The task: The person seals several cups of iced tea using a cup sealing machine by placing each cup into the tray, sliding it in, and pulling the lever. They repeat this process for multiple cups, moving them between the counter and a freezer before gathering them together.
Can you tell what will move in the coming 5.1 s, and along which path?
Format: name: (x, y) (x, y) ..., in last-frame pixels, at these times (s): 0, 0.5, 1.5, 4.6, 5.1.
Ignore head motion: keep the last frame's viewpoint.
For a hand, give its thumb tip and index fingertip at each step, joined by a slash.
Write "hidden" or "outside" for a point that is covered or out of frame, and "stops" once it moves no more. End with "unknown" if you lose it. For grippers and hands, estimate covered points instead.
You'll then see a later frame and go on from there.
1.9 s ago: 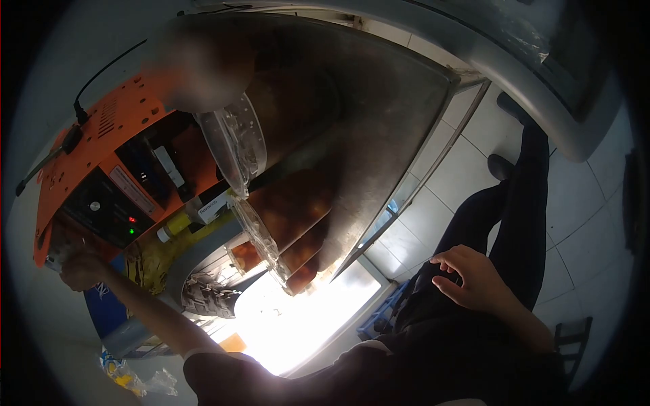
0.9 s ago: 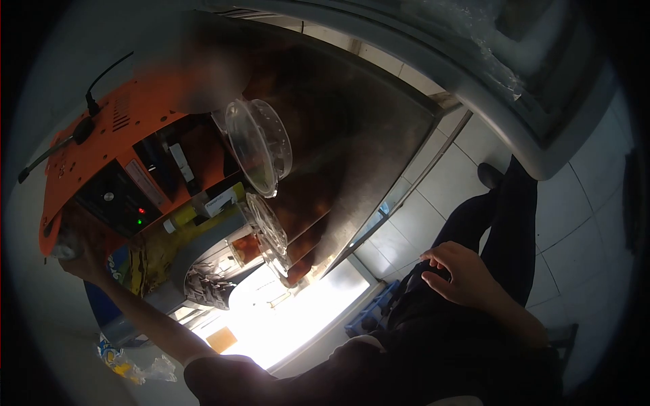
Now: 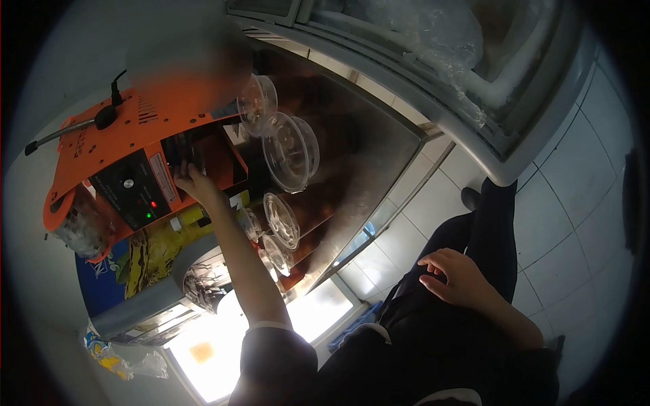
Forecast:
left hand: (189, 163)/(181, 159) (187, 162)/(185, 161) (192, 150)/(199, 157) unknown
right hand: (423, 281)/(425, 265) (423, 280)/(425, 262) (233, 221)/(240, 192) unknown

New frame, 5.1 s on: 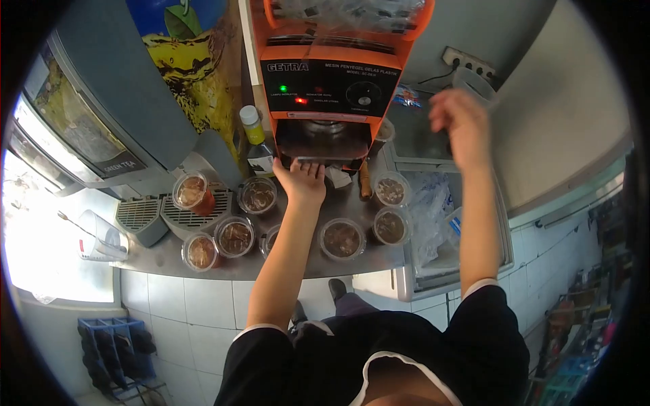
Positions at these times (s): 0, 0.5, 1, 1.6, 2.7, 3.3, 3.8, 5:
sliding metal cup tray: (323, 140) (319, 173) (322, 175) (318, 181) (317, 177) (323, 176) (324, 183) (324, 139)
plastic cup of iced tea: (325, 124) (315, 149) (316, 147) (336, 131) (421, 130) stops
plastic cup of iced tea: (460, 141) (460, 141) (460, 141) (460, 141) (458, 141) (460, 137) (318, 143) hidden
left hand: (274, 158)/(303, 149) (277, 204)/(304, 197) (291, 181)/(310, 165) (290, 207)/(314, 197) (283, 225)/(277, 222) (301, 209)/(308, 202) (302, 225)/(303, 218) (351, 138)/(348, 124)
right hand: (446, 97)/(432, 98) (319, 180)/(319, 146) (305, 162)/(309, 131) (332, 147)/(337, 104) (449, 133)/(461, 127) (461, 134)/(456, 107) (314, 158)/(319, 122) (364, 332)/(355, 318)

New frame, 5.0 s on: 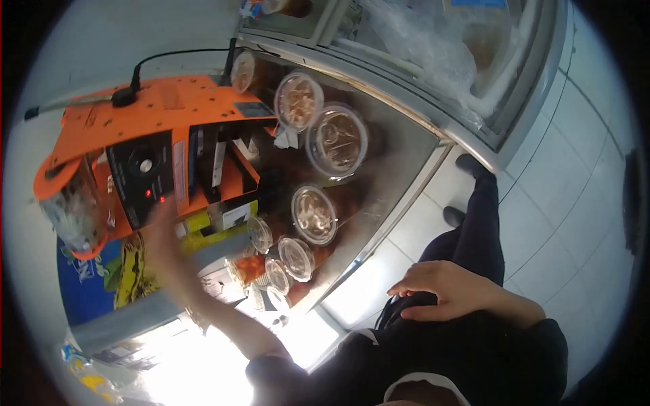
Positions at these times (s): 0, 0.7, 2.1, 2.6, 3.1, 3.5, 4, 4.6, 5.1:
roll of plastic sealing film: (75, 211) (61, 219) hidden (77, 195) (84, 212) stops
sliding metal cup tray: (218, 164) (218, 164) (218, 164) (218, 164) (219, 167) (222, 173) (213, 196) (202, 231) (227, 206)
sealer lever with black grip: (59, 105) (59, 105) hidden (53, 200) hidden hidden hidden hidden hidden
plastic cup of iced tea: hidden hidden hidden hidden hidden (187, 186) (203, 197) (204, 191) (210, 187)
left hand: (150, 229)/(153, 206) (49, 216)/(43, 215) unknown
right hand: (406, 316)/(394, 294) (428, 280)/(418, 267) unknown

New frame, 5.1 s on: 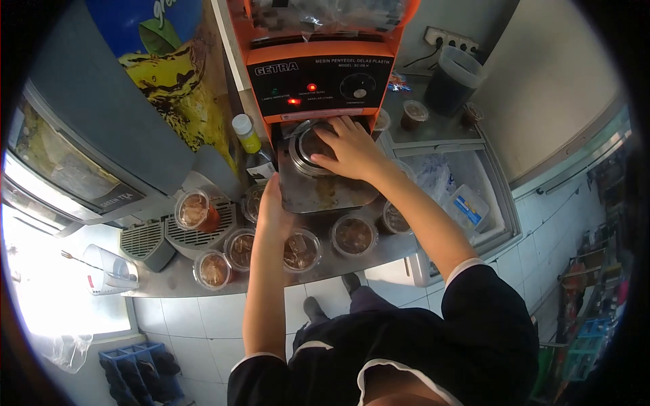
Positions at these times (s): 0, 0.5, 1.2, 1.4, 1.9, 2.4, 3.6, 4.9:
sliding metal cup tray: (325, 175) (318, 173) (330, 173) (330, 173) (330, 173) (330, 173) (329, 174) (321, 144)
plastic cup of iced tea: (316, 145) (312, 142) (444, 142) (444, 135) (444, 122) (443, 116) stops
plastic cup of iced tea: (471, 115) (471, 115) (471, 115) (471, 115) (471, 115) (472, 119) (317, 131) (324, 125)
left hand: (277, 173)/(295, 169) (269, 163)/(291, 149) (289, 214)/(292, 205) (288, 214)/(280, 207) (297, 205)/(284, 194) (303, 172)/(301, 151) (293, 205)/(293, 202) (309, 185)/(310, 162)
right hand: (316, 157)/(319, 125) (301, 160)/(314, 130) (448, 140)/(441, 108) (462, 130)/(466, 111) (443, 113)/(451, 105) (473, 109)/(472, 105) (316, 151)/(318, 104) (349, 193)/(352, 172)

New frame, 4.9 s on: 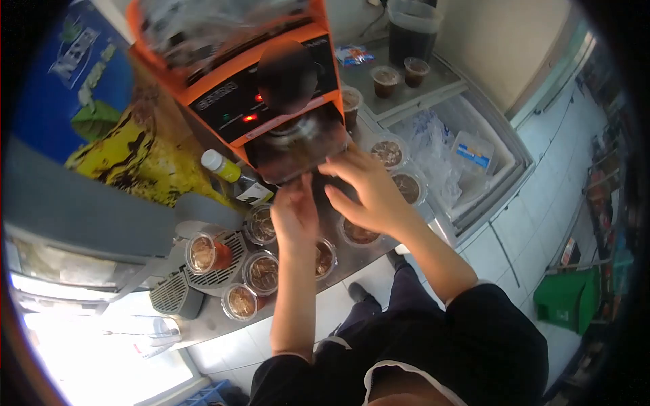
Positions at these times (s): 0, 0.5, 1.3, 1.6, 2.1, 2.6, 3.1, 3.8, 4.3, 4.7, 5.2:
roll of plastic sealing film: (218, 25) (218, 25) (202, 5) outside outside outside (223, 6) stops
sliding metal cup tray: (297, 147) (299, 139) (299, 139) (299, 139) (299, 139) (299, 139) (299, 139) (299, 139) (290, 134) (309, 140) (326, 159)
plastic cup of iced tea: (289, 128) hidden hidden hidden hidden hidden hidden hidden hidden hidden (338, 153)
left hand: (297, 193)/(291, 169) outside outside outside outside outside (279, 155)/(263, 136) (280, 142)/(276, 124) (282, 125)/(267, 117) (289, 152)/(290, 127) (293, 204)/(289, 181)
right hand: (334, 190)/(330, 167) (423, 293)/(412, 280) (406, 290)/(398, 283) (399, 290)/(391, 286) (398, 292)/(384, 282) (367, 308)/(353, 300) (381, 307)/(365, 297) (382, 308)/(368, 299) (380, 307)/(362, 297) (391, 302)/(371, 293) (347, 246)/(344, 233)

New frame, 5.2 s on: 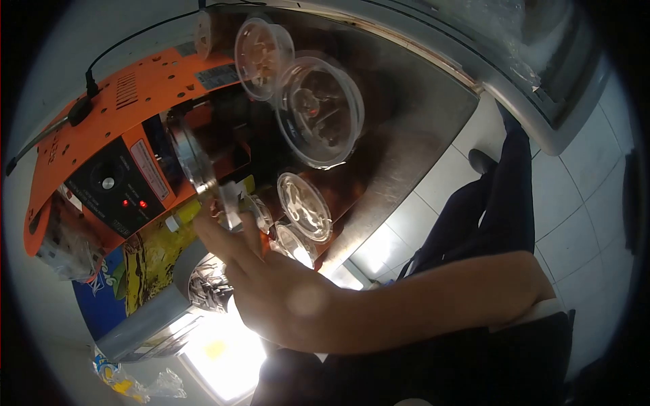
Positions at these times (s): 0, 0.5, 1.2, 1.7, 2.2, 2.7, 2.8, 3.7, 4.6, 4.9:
left hand: (238, 208)/(212, 199) (179, 189)/(174, 178) (183, 174)/(174, 160) (136, 244)/(123, 229) (40, 253)/(44, 239) (51, 248)/(42, 248) (55, 265)/(50, 263) (180, 182)/(174, 165) (169, 175)/(177, 161) (185, 170)/(184, 160)
right hand: (241, 291)/(240, 272) (186, 163)/(177, 152) (181, 160)/(170, 142) (187, 167)/(175, 150) (330, 347)/(337, 336) (323, 321)/(328, 309) (323, 326)/(325, 313) (315, 329)/(300, 318) (313, 324)/(296, 308) (89, 92)/(111, 74)

